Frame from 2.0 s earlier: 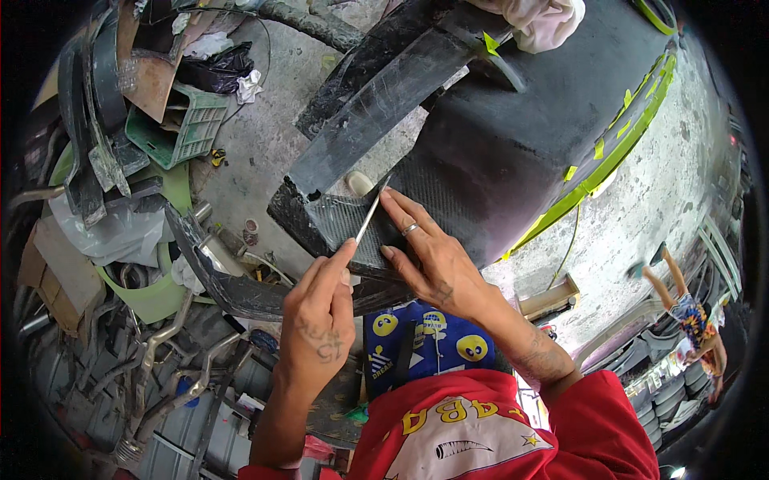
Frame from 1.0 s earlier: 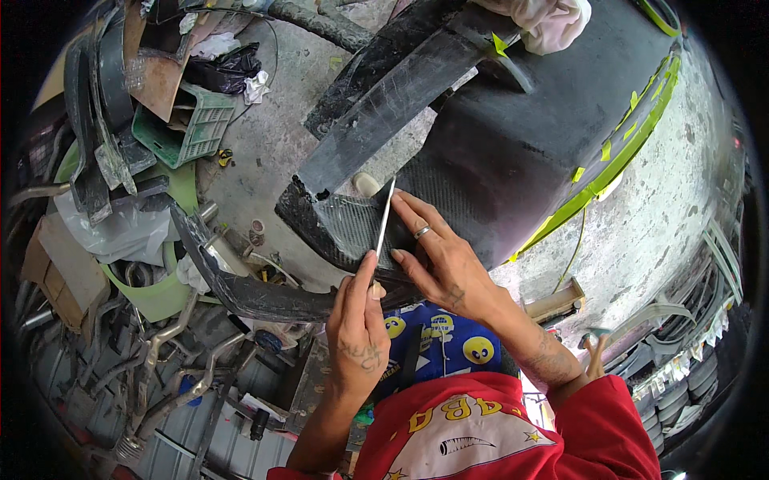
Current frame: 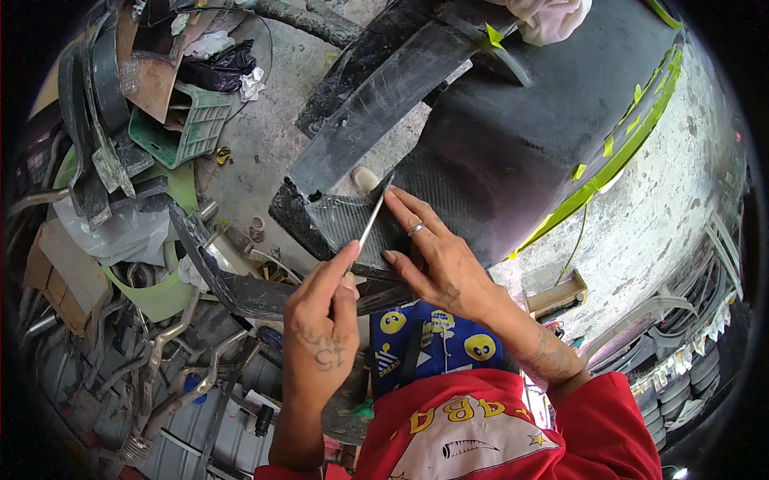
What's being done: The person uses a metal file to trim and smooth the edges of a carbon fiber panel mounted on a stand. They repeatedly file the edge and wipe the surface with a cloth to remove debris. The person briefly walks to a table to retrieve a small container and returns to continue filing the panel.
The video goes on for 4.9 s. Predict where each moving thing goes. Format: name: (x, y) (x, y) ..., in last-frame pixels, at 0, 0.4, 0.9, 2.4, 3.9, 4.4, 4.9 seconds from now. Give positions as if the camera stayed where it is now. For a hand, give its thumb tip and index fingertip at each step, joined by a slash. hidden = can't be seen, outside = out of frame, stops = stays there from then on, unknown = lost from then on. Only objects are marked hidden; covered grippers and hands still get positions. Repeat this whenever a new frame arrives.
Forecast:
left hand: (341, 285)/(352, 248) (354, 289)/(359, 251) (361, 290)/(363, 253) (358, 286)/(364, 248) (339, 287)/(341, 250) (347, 290)/(350, 254) (358, 279)/(364, 239)
right hand: (393, 258)/(389, 193) (394, 258)/(390, 195) (395, 258)/(391, 195) (399, 257)/(392, 193) (419, 232)/(417, 172) (420, 227)/(408, 188) (400, 230)/(398, 188)

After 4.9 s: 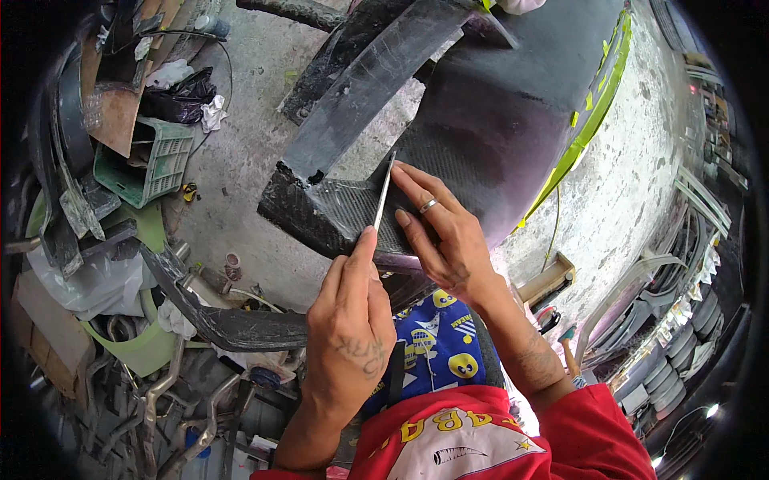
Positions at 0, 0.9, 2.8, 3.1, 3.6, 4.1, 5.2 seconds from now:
thin metal file: (382, 202) (378, 195) (366, 208) (378, 201) (377, 202) (376, 199) (302, 242)
white cloth rag: (520, 6) (520, 6) (520, 6) (520, 6) (520, 6) (520, 6) outside
left hand: (370, 273)/(371, 226) (353, 264)/(357, 223) (347, 279)/(347, 238) (366, 270)/(364, 225) (364, 274)/(361, 231) (354, 279)/(355, 237) (287, 329)/(277, 293)
right hand: (404, 217)/(396, 170) (401, 221)/(392, 170) (415, 209)/(397, 183) (404, 215)/(391, 175) (404, 217)/(396, 169) (453, 208)/(447, 158) outside

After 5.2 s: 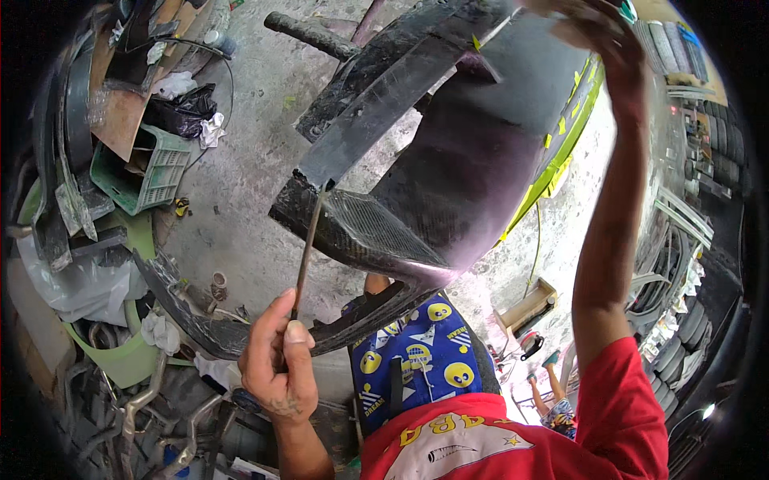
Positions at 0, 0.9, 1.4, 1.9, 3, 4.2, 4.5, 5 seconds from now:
thin metal file: (309, 248) (298, 245) (301, 241) (307, 249) (388, 265) (326, 294) (336, 294) (428, 293)
white cloth rag: (565, 17) (385, 184) (393, 192) (441, 217) (594, 120) (438, 237) (392, 185) (575, 88)
left hand: (290, 330)/(282, 295) (283, 328)/(273, 291) (285, 322)/(275, 287) (289, 328)/(281, 293) (390, 328)/(378, 297) (361, 363)/(329, 339) (370, 365)/(338, 340) (433, 352)/(420, 334)
right hand: (583, 26)/(576, 1) (385, 207)/(373, 179) (404, 213)/(384, 188) (461, 248)/(441, 216) (596, 104)/(593, 87) (450, 269)/(421, 251) (396, 223)/(379, 206) (598, 85)/(594, 56)

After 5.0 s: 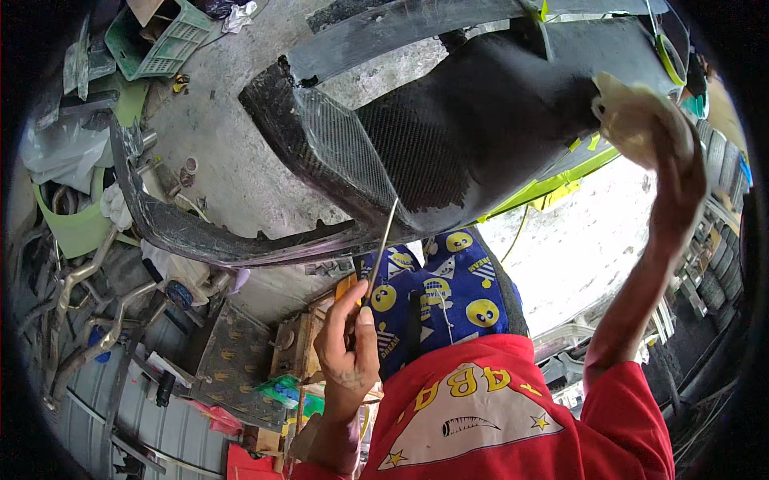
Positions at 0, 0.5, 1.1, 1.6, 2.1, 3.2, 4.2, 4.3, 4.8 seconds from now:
thin metal file: (382, 248) (382, 233) (369, 213) (376, 207) (417, 238) (333, 342) (374, 240) (388, 218) (438, 191)
white cloth rag: (634, 120) (616, 104) (625, 109) (656, 202) (661, 141) outside outside stops
left hand: (364, 314)/(357, 288) (367, 302)/(362, 272) (348, 285)/(342, 254) (349, 279)/(342, 245) (377, 345)/(372, 299) (331, 416)/(313, 383) (353, 309)/(348, 275) (365, 282)/(364, 250) (398, 251)/(406, 216)
right hand: (658, 132)/(667, 106) (629, 138)/(669, 115) (615, 113)/(637, 94) (666, 214)/(672, 198) (675, 150)/(674, 139) (400, 15)/outside (437, 213)/(448, 150) (439, 213)/(446, 156) (456, 197)/(440, 174)

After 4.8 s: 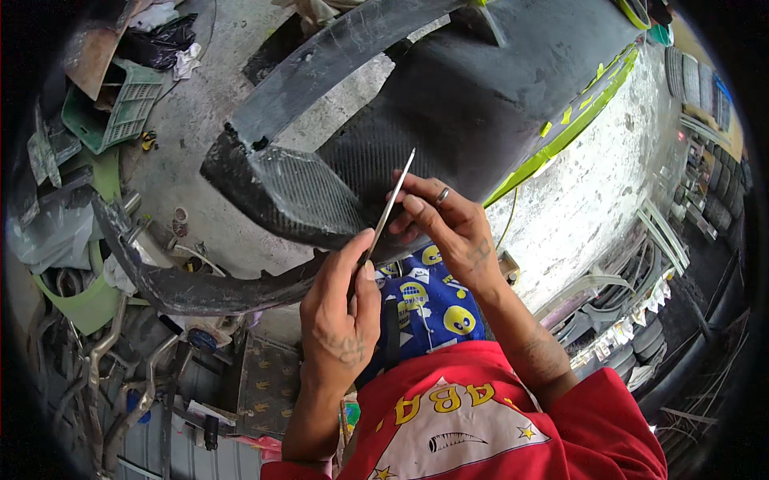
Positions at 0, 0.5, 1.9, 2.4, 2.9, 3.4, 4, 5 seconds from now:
thin metal file: (392, 202) (384, 174) (379, 158) (381, 161) (387, 157) (428, 181) (228, 387) (177, 394)
left hand: (365, 271)/(365, 236) (362, 247)/(359, 205) (342, 226)/(351, 184) (347, 225)/(354, 187) (368, 223)/(369, 190) (328, 386)/(314, 371) outside (216, 456)/(211, 450)
right hand: (412, 202)/(393, 180) (392, 186)/(391, 145) unknown

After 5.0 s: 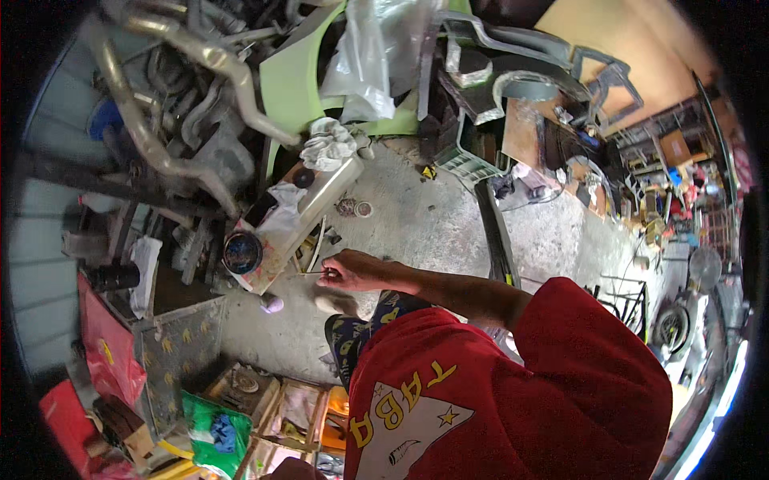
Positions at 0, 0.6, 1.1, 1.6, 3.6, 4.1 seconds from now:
thin metal file: (317, 274) (314, 264) (281, 231) (283, 259) (299, 252) (270, 292)
small beige sanding piece: hidden hidden hidden hidden (239, 299) (287, 300)
left hand: (252, 363)/(255, 351) (207, 289)/(210, 282) (244, 265)/(243, 266) (238, 278)/(237, 278) (242, 300)/(237, 299) (288, 296)/(279, 302)
right hand: (321, 285)/(334, 277) (313, 275)/(327, 274) (275, 241)/(281, 236) (261, 253)/(267, 245) (272, 238)/(277, 235) (270, 288)/(285, 286)

